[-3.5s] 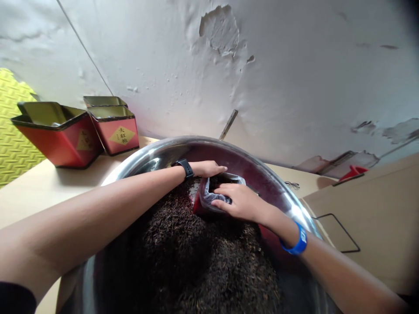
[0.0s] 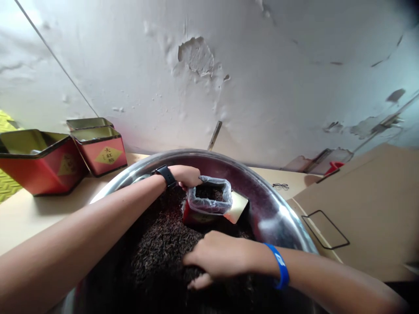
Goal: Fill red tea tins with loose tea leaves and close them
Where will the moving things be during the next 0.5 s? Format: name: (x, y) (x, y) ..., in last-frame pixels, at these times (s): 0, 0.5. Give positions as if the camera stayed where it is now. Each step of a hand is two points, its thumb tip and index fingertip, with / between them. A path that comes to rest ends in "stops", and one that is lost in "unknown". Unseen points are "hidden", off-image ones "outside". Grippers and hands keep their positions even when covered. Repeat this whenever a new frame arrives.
left hand: (204, 185)/(192, 190) (209, 177)/(194, 186)
right hand: (193, 294)/(192, 272) (220, 174)/(222, 172)

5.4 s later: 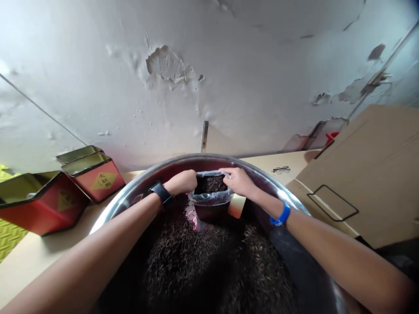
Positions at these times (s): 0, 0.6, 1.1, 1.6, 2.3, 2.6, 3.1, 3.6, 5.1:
red tea tin: (212, 200) (210, 199) (208, 206) (206, 205) (206, 206) (206, 206) (207, 208) (206, 206) (213, 195)
clear plastic liner bag: (211, 187) (211, 187) (207, 194) (205, 191) (206, 192) (207, 192) (207, 193) (206, 191) (212, 183)
right hand: (228, 180)/(218, 178) (228, 181)/(219, 175) (223, 184)/(214, 181) outside/(193, 294) (187, 201)/(189, 199) (208, 174)/(198, 175) (220, 183)/(206, 185) (222, 184)/(222, 189) (229, 176)/(224, 179)

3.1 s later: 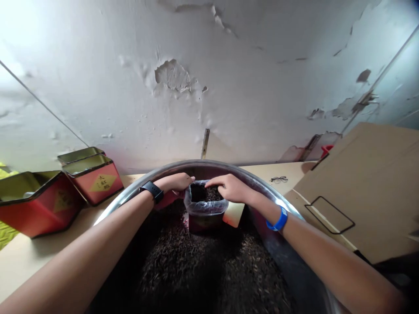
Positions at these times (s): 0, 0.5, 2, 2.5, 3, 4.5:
red tea tin: (206, 211) (206, 209) (212, 198) (212, 205) (207, 207) (206, 214)
clear plastic liner bag: (206, 196) (206, 195) (212, 186) (212, 192) (208, 194) (208, 202)
left hand: (197, 179)/(188, 191) (194, 189)/(190, 194) (197, 178)/(194, 185) (197, 182)/(195, 188) (195, 186)/(191, 192) (194, 188)/(190, 194)
right hand: (220, 187)/(206, 188) (222, 188)/(221, 193) (229, 180)/(224, 183) (229, 181)/(222, 183) (222, 184)/(216, 182) (196, 193)/(194, 181)

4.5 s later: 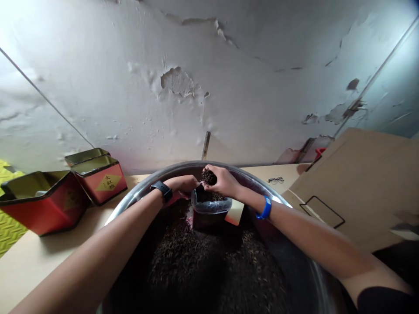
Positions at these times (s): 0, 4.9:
red tea tin: (210, 212) (204, 205)
clear plastic liner bag: (211, 201) (205, 192)
left hand: (198, 188)/(194, 194) (198, 181)/(196, 184)
right hand: (202, 192)/(200, 182) (228, 195)/(229, 189)

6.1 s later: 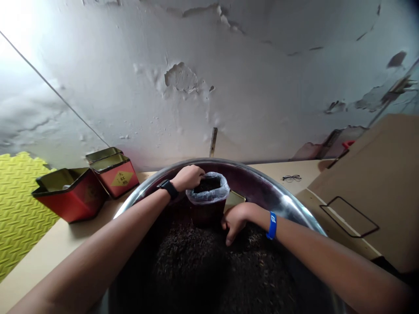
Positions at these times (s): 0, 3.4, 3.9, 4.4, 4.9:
rectangular metal tin lid: (234, 203) (244, 192) (239, 190) (226, 168) (213, 187)
left hand: (204, 177)/(204, 180) (185, 177)/(184, 180) (190, 183)/(189, 183) unknown
right hand: (229, 251)/(228, 237) (240, 179)/(239, 175) (240, 180)/(236, 177) (239, 168)/(230, 161) (231, 191)/(213, 179)

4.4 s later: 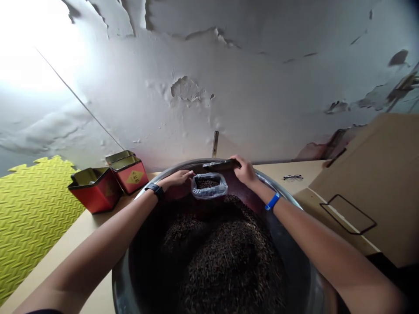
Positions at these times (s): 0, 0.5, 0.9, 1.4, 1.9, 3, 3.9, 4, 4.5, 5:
red tea tin: (209, 194) (210, 195) (209, 194) (209, 198) (207, 198) (207, 198) (200, 199) stops
clear plastic liner bag: (208, 187) (208, 190) (209, 184) (208, 184) (207, 179) (206, 175) (202, 178) (202, 179) (206, 182) (212, 177)
rectangular metal tin lid: (221, 165) (211, 181) (217, 168) (216, 160) (231, 189) (226, 203) stops
right hand: (234, 166)/(227, 160) (228, 186)/(212, 176) (224, 172)/(221, 170) (222, 165)/(217, 167) (229, 179)/(232, 183) (215, 182)/(212, 184) (204, 201)/(203, 172) (205, 200)/(204, 170) (209, 180)/(209, 179) (209, 172)/(207, 179)

